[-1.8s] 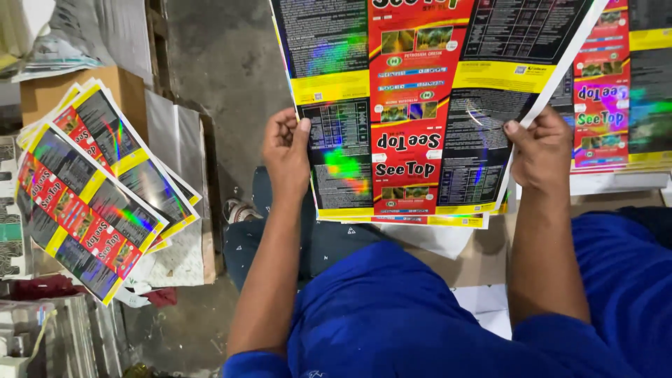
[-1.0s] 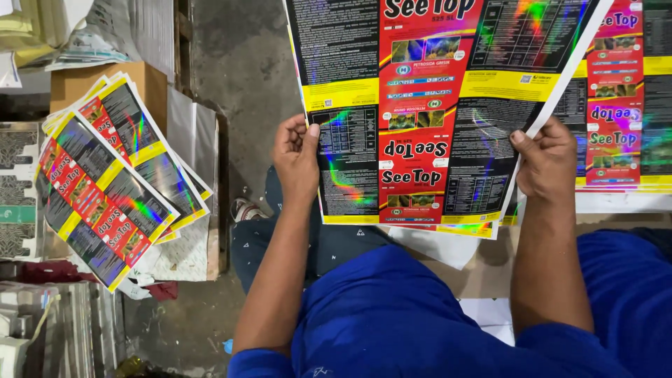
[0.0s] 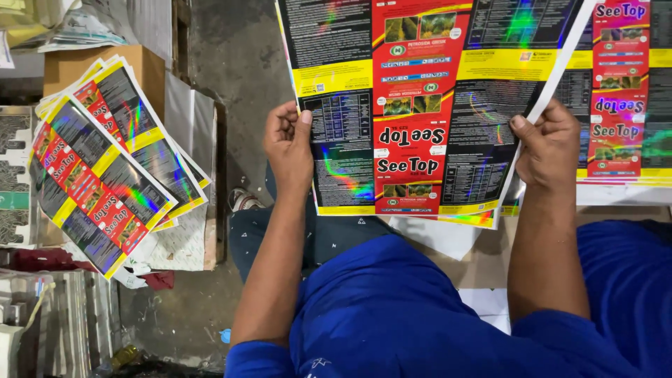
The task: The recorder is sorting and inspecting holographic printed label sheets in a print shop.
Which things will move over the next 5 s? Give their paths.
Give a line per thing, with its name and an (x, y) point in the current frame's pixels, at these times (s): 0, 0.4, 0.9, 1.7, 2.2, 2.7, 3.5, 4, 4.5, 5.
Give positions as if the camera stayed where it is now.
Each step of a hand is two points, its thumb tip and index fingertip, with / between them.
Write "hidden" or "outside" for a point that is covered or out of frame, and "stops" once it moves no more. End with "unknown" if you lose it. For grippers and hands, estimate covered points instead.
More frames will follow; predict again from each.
holographic SeeTop label sheet: (417, 76) (418, 73) (395, 59) (80, 197) (92, 218) (88, 201) (91, 160) stops
holographic SeeTop label sheet: hidden hidden hidden (432, 105) (432, 105) (432, 105) (432, 105) (445, 81) (426, 80) (422, 100)
left hand: (308, 112)/(303, 104) (308, 113)/(303, 106) (249, 160)/(292, 136) (139, 232)/(130, 233) (140, 241)/(131, 246) (134, 232)/(124, 237) (165, 216)/(156, 228) (335, 130)/(327, 125) (340, 132)/(325, 130) (338, 147)/(331, 127)
right hand: (515, 119)/(527, 96) (515, 117)/(525, 97) (497, 110)/(510, 87) (349, 134)/(351, 105) (423, 144)/(422, 123) (436, 148)/(429, 127) (405, 145)/(403, 136) (535, 113)/(551, 99) (530, 106)/(564, 90) (517, 109)/(513, 91)

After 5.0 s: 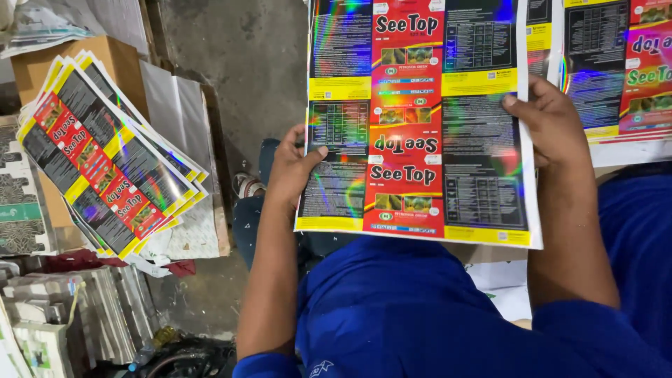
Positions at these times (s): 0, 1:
holographic SeeTop label sheet: (407, 94) (359, 96)
left hand: (325, 149)/(317, 127) (290, 196)/(298, 167)
right hand: (507, 97)/(504, 77) (479, 55)/(499, 17)

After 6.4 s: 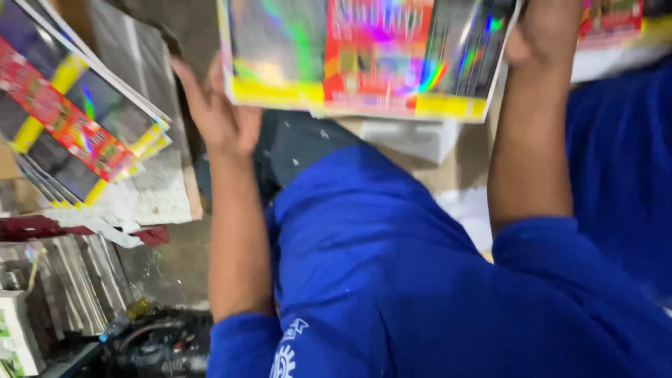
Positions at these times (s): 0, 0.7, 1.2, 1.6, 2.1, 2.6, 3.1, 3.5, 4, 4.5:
holographic SeeTop label sheet: (373, 42) outside outside outside outside (353, 9) (297, 30) (180, 60) (40, 115) (51, 127)
left hand: (183, 60)/(238, 40) (271, 122)/(268, 102) (271, 122)/(269, 103) (271, 122)/(269, 104) (266, 115)/(262, 97) (264, 106)/(259, 88) (226, 159)/(224, 126) (207, 194)/(192, 174) (107, 204)/(100, 187) (91, 193)/(91, 183)
right hand: outside (478, 19)/outside (479, 18)/outside (477, 20)/outside (478, 14)/outside outside (409, 37)/(416, 19) (357, 85)/(357, 50) (369, 159)/(357, 97) (379, 157)/(368, 127)

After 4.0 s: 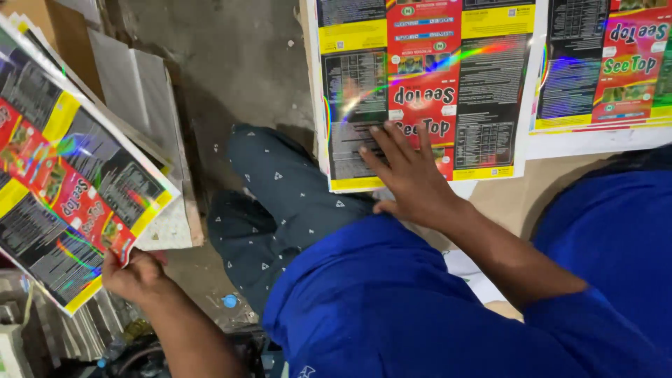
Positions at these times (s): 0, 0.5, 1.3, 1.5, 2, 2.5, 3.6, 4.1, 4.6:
bunch of holographic SeeTop label sheets: (423, 58) (423, 58) (412, 59) (409, 63) (406, 68) (414, 87) (391, 89) (375, 96) (363, 51)
left hand: (108, 252)/(101, 234) (92, 235)/(92, 225) (206, 187)/(195, 178) (283, 170)/(280, 161) (331, 171)/(310, 151) (328, 173)/(313, 150) (309, 173)/(307, 151) (299, 199)/(297, 162) (268, 181)/(255, 148)
right hand: (378, 211)/(364, 151) (388, 207)/(375, 178) (381, 190)/(375, 181) (374, 194)/(370, 184) (382, 188)/(378, 175) (395, 193)/(387, 170) (423, 193)/(426, 176) (498, 120)/(481, 115) (472, 108)/(471, 84)

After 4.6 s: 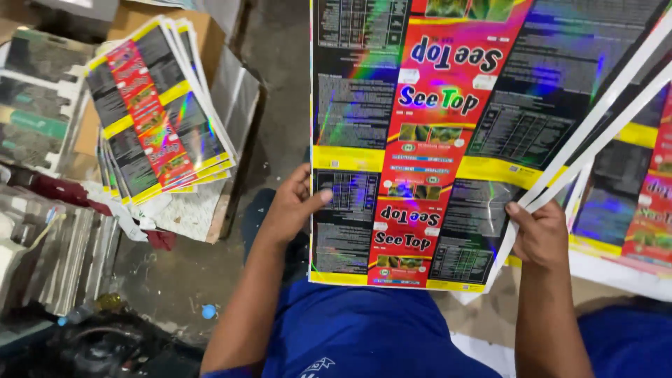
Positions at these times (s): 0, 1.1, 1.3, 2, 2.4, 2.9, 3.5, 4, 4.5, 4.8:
bunch of holographic SeeTop label sheets: (436, 131) (403, 116) (397, 121) (389, 130) (385, 138) (385, 141) (386, 152) (389, 149) (396, 158) (399, 147)
left hand: (330, 195)/(331, 166) (303, 164)/(300, 147) (301, 163)/(298, 149) (298, 155)/(293, 145) (297, 155)/(291, 146) (296, 155)/(288, 144) (295, 149)/(288, 149) (297, 149)/(291, 150) (302, 160)/(300, 145) (238, 199)/(282, 168)
right hand: (510, 206)/(516, 187) (491, 183)/(494, 165) (489, 183)/(491, 164) (490, 179)/(493, 163) (488, 181)/(488, 162) (488, 180)/(492, 165) (490, 176)/(489, 162) (491, 175)/(489, 158) (502, 159)/(504, 145) (492, 151)/(496, 140)

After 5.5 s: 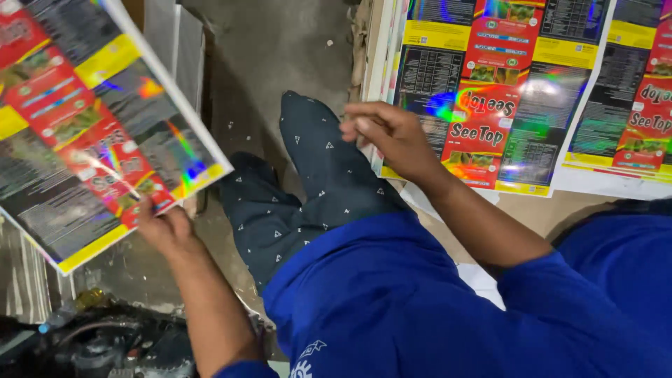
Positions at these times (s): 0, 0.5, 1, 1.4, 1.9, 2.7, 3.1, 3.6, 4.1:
bunch of holographic SeeTop label sheets: (58, 105) (71, 125) (143, 54) (143, 54) (143, 54) (143, 54) hidden hidden hidden
holographic SeeTop label sheet: (499, 63) (499, 63) (487, 65) (473, 72) (480, 65) (150, 72) (33, 121) (47, 134) (41, 129)
left hand: (146, 196)/(130, 185) (132, 189)/(126, 183) (149, 197)/(142, 200) (254, 137)/(242, 122) (343, 144)/(343, 144) (179, 205)/(175, 186) (89, 211)/(92, 195) (98, 201)/(108, 196) (124, 192)/(131, 191)
right hand: (362, 122)/(350, 106) (436, 139)/(426, 131) (556, 107)/(592, 91) (546, 113)/(557, 105) (558, 117)/(560, 104) (429, 138)/(422, 118) (545, 101)/(555, 86) (549, 102)/(566, 88) (547, 106)/(562, 102)

